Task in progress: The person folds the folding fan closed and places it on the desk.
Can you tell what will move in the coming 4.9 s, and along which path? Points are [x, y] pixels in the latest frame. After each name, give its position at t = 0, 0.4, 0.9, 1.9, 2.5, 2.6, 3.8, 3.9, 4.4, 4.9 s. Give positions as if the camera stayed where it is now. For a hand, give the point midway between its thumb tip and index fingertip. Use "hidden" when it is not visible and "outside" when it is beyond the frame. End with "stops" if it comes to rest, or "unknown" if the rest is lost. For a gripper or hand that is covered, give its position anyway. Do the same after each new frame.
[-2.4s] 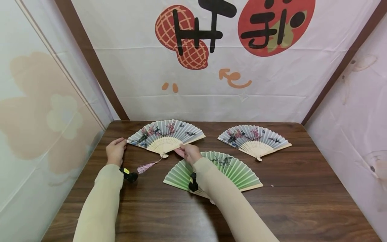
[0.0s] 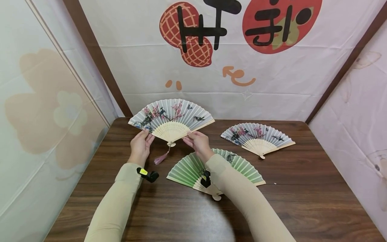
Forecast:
left hand: [140, 129] [142, 128] [142, 128] [146, 126] [147, 126] [147, 127] [150, 127] stops

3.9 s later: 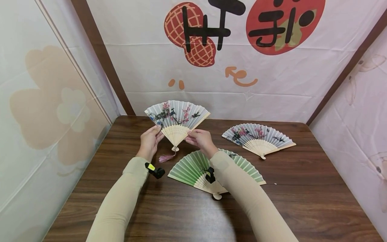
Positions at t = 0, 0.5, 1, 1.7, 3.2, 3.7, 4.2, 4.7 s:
left hand: [152, 126] [153, 126] [155, 126] [157, 126] [161, 127] [162, 127] stops

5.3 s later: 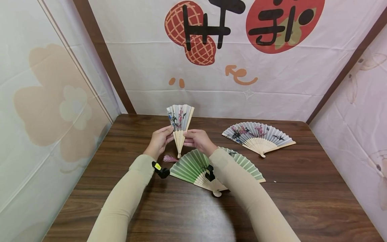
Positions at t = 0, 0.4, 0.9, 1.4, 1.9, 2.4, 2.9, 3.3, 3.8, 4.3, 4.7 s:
right hand: [175, 133] [175, 134] [175, 134] [174, 135] [173, 135] [172, 135] [172, 134] [172, 130] [173, 125] [169, 129] [166, 134]

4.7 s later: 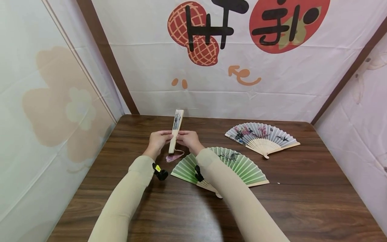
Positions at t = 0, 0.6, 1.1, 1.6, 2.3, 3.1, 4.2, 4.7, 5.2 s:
left hand: [165, 133] [165, 137] [164, 139] [163, 139] [163, 140] [166, 141] [164, 167] stops
right hand: [169, 134] [168, 139] [166, 141] [166, 142] [168, 141] [202, 141] [238, 175] [234, 190] [231, 188]

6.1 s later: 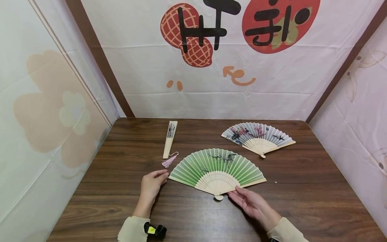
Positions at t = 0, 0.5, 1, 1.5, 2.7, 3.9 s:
green folding fan: [218, 170] [217, 170] [217, 169] [217, 161] [217, 141] [213, 136]
left hand: [160, 173] [160, 172] [160, 172] [162, 166] [170, 146] [178, 142]
right hand: [227, 186] [227, 187] [226, 186] [227, 179] [226, 160] [221, 154]

